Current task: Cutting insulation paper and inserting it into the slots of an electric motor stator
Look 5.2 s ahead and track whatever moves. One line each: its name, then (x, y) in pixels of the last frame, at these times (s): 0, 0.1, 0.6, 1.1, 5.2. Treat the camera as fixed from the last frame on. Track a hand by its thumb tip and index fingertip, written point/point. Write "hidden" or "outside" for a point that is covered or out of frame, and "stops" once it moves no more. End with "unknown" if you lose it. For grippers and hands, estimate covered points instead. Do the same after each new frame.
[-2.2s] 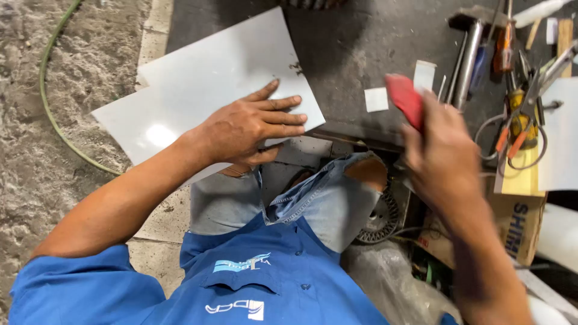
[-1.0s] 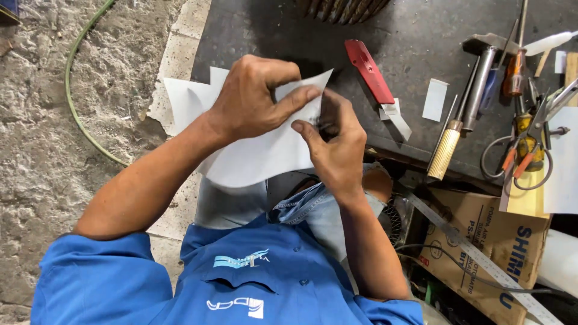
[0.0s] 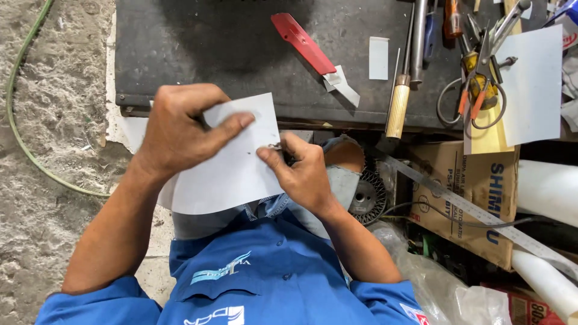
large white insulation paper sheet: (226, 162) (226, 166) (161, 151) (164, 130) hidden
orange-handled scissors: (475, 86) (475, 86) (477, 92) (509, 113) (277, 182)
left hand: (253, 116)/(228, 122) (253, 118)/(235, 120) (171, 83)/(141, 101) (173, 61)/(156, 74) unknown
right hand: (261, 151)/(266, 152) (279, 136)/(278, 153) (458, 110)/(490, 107) (497, 115)/(499, 117) (266, 192)/(282, 203)

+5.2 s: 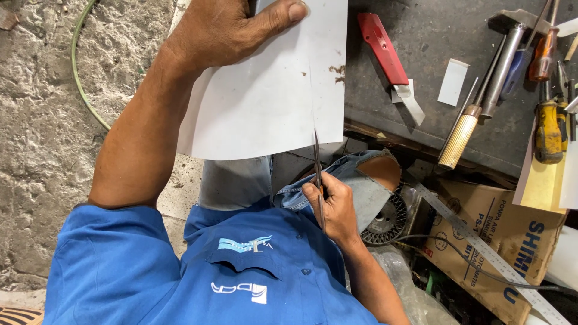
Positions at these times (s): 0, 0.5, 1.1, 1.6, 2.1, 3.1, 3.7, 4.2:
large white insulation paper sheet: hidden hidden (260, 90) (265, 95) (268, 104) (271, 119) (273, 126) (277, 131)

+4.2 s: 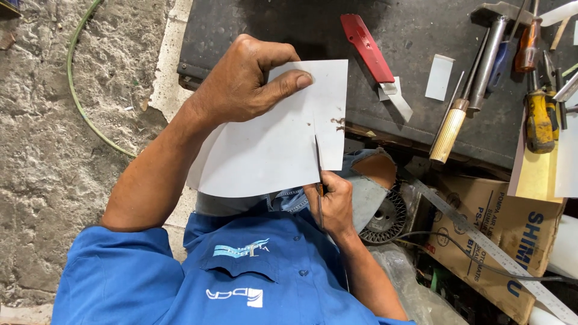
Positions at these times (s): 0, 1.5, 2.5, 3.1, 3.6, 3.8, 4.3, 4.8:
large white insulation paper sheet: (264, 135) (267, 150) (265, 163) (264, 169) (266, 169) (267, 168) (260, 169) (262, 177)
orange-handled scissors: (320, 178) (320, 171) (324, 171) (325, 165) (325, 153) (325, 152) (323, 171) (324, 167)
left hand: (310, 77)/(276, 86) (316, 96)/(303, 103) (303, 103)/(290, 113) (302, 100)/(290, 112) (302, 105)/(288, 116) (305, 107)/(289, 117) (297, 106)/(288, 115) (303, 115)/(292, 125)
right hand: (304, 176)/(319, 197) (311, 175)/(319, 194) (309, 178)/(317, 195) (312, 176)/(317, 193) (316, 173)/(322, 193) (317, 171)/(322, 192) (304, 175)/(310, 186) (305, 173)/(312, 190)

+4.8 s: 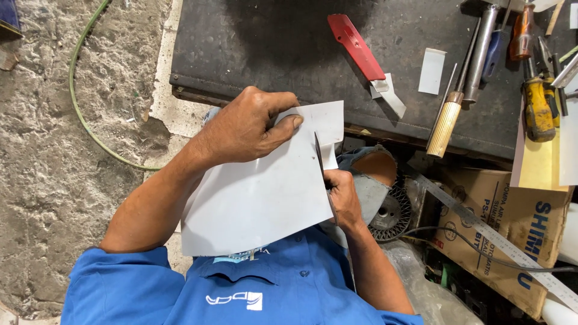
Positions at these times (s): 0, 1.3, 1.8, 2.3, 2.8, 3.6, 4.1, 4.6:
large white insulation paper sheet: (257, 181) (256, 182) (261, 181) (261, 184) (267, 182) (268, 190) (270, 191) (274, 195)
orange-handled scissors: (322, 167) (325, 179) (324, 166) (322, 159) stops
left hand: (294, 117)/(284, 127) (286, 114)/(281, 123) (286, 111)/(286, 118) (291, 116)/(288, 123) (290, 115)/(285, 122) (294, 125)/(289, 130) (298, 126)/(294, 133) (303, 130)/(302, 136)
right hand: (303, 175)/(311, 190) (314, 192)/(322, 198) (312, 190)/(323, 200) (308, 179)/(315, 190) (309, 178)/(316, 195) (313, 178)/(322, 194) (313, 173)/(324, 191) (312, 171)/(321, 186)

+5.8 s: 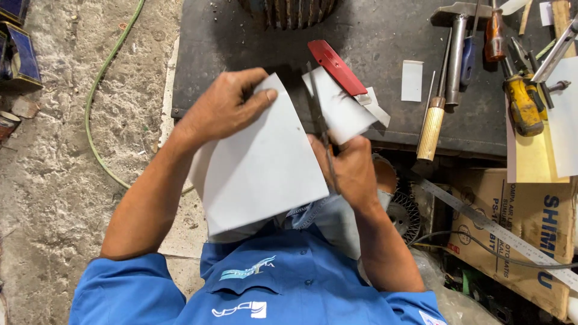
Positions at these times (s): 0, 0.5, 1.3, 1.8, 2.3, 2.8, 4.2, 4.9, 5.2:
large white insulation paper sheet: (257, 158) (233, 101) (227, 100) stops
orange-handled scissors: (323, 131) (418, 137) (460, 138) stops
narrow white insulation paper strip: (341, 107) (363, 73) (358, 75) (368, 89) (321, 141) (319, 145) (307, 162) (280, 126) (270, 130)
left hand: (271, 94)/(268, 101) (277, 41)/(271, 17) (297, 150)/(284, 129) (297, 128)/(300, 114) (320, 127)/(315, 139) (320, 141)/(310, 158) (305, 139)/(301, 149) (275, 112)/(277, 124) (267, 114)/(269, 122)
right hand: (309, 138)/(326, 161) (387, 117)/(403, 143) (390, 90)/(386, 54) (372, 102)/(373, 96) (321, 141)/(323, 147) (340, 142)/(333, 163) (334, 113)/(345, 110) (373, 93)/(381, 61) (328, 111)/(342, 82)

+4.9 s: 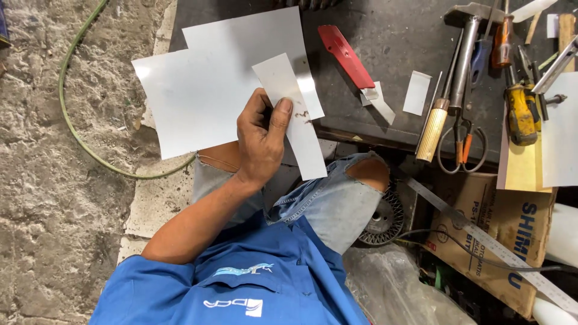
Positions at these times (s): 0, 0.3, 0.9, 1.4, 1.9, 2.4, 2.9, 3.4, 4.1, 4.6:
red utility knife: (353, 67) (353, 67) (353, 67) (353, 67) (355, 63) (414, 62) stops
narrow white insulation paper strip: (294, 116) (289, 118) (294, 113) (290, 99) (259, 70) (278, 81) (317, 110) (351, 88) (341, 117) (348, 109)
left hand: (286, 99)/(286, 112) (279, 101)/(279, 109) (292, 99)/(283, 116) (303, 94)/(310, 95) (272, 77)/(284, 69) (290, 88)/(306, 87) (325, 125)/(332, 126) (288, 106)/(285, 94) (298, 113)/(295, 87) (345, 291)/(344, 293)
right hand: (408, 90)/(413, 55) (357, 105)/(371, 74) (306, 110)/(303, 118) (303, 103)/(297, 116) (363, 88)/(376, 66) (408, 84)/(435, 68) (333, 103)/(330, 110) (379, 97)/(382, 99) (322, 119)/(346, 94) (328, 115)/(361, 92)

